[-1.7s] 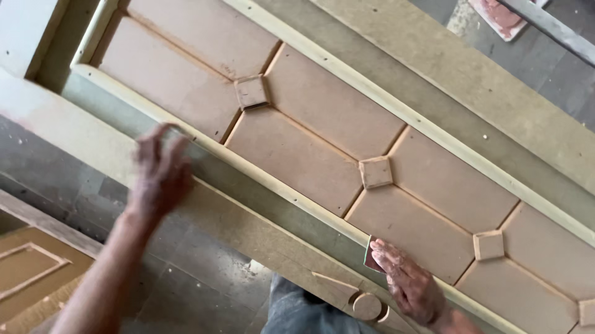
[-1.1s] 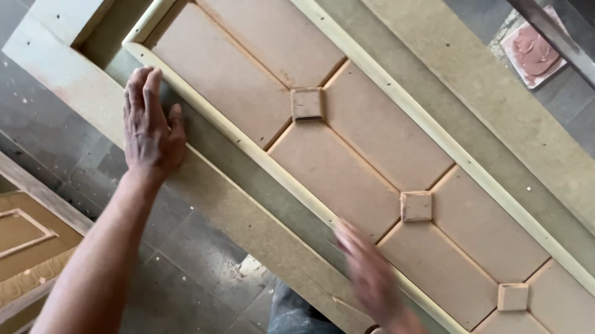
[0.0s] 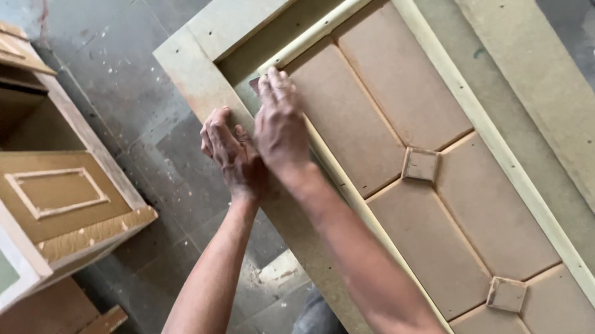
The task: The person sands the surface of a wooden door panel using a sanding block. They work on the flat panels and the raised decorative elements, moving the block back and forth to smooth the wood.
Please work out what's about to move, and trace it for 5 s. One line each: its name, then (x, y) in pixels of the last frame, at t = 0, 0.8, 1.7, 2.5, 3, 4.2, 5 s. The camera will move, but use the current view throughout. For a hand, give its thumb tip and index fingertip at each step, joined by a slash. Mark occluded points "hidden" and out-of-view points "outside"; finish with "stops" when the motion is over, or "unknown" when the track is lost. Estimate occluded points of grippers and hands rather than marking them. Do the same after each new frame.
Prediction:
small maroon sandpaper block with green edge: (258, 86) (310, 148) outside outside outside outside outside
left hand: (238, 134)/(228, 116) (246, 134)/(242, 123) (329, 229)/(339, 208) outside outside outside outside
right hand: (265, 100)/(264, 74) (322, 170)/(319, 142) outside outside outside outside outside

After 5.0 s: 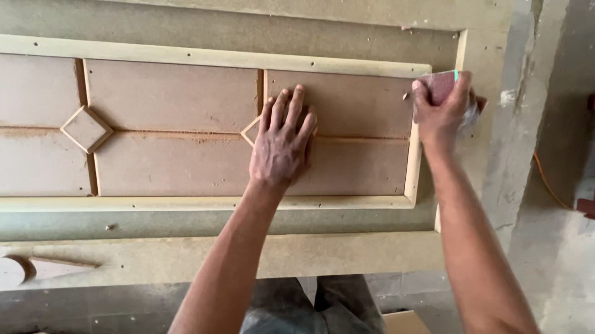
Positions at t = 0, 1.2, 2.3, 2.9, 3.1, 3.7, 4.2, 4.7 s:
small maroon sandpaper block with green edge: (439, 88) (416, 162) hidden (385, 85) (388, 94) (355, 79) (303, 60) (387, 83)
left hand: (311, 134)/(309, 115) (307, 134)/(306, 112) (310, 130)/(308, 107) (294, 137)/(293, 111) (168, 107)/(155, 79) (172, 100)/(148, 81) (171, 98)/(148, 80) (174, 101)/(152, 83)
right hand: (416, 90)/(449, 80) (412, 158)/(423, 135) (373, 172)/(414, 155) (391, 85)/(392, 73) (388, 95)/(392, 67) (344, 94)/(369, 73) (298, 84)/(311, 46) (371, 97)/(387, 69)

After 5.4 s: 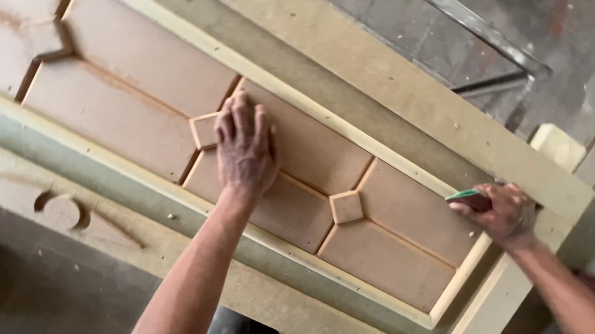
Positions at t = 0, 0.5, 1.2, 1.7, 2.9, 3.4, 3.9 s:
small maroon sandpaper block with green edge: (470, 199) outside outside (215, 7) outside outside outside
left hand: (271, 125)/(259, 106) (285, 161)/(267, 142) (47, 61)/outside outside outside outside outside
right hand: (449, 209)/(470, 193) (123, 20)/outside outside (200, 18)/(230, 5) outside outside outside

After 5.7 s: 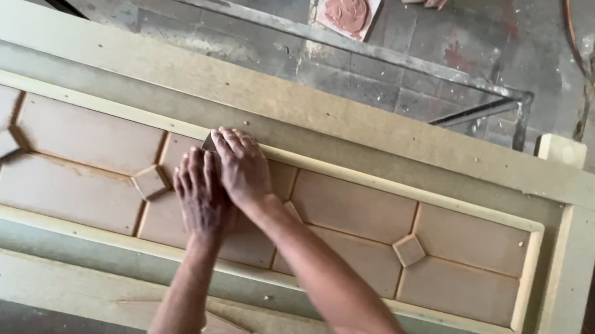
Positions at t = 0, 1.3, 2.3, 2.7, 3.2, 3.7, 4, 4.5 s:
small maroon sandpaper block with green edge: (211, 143) hidden (137, 100) (127, 83) (115, 63) outside outside outside
left hand: (228, 180)/(207, 149) (237, 167)/(228, 147) outside outside outside outside outside outside
right hand: (238, 152)/(230, 139) (361, 207)/(371, 188) (120, 133)/(139, 81) outside (119, 76)/(114, 49) (4, 71)/outside outside outside

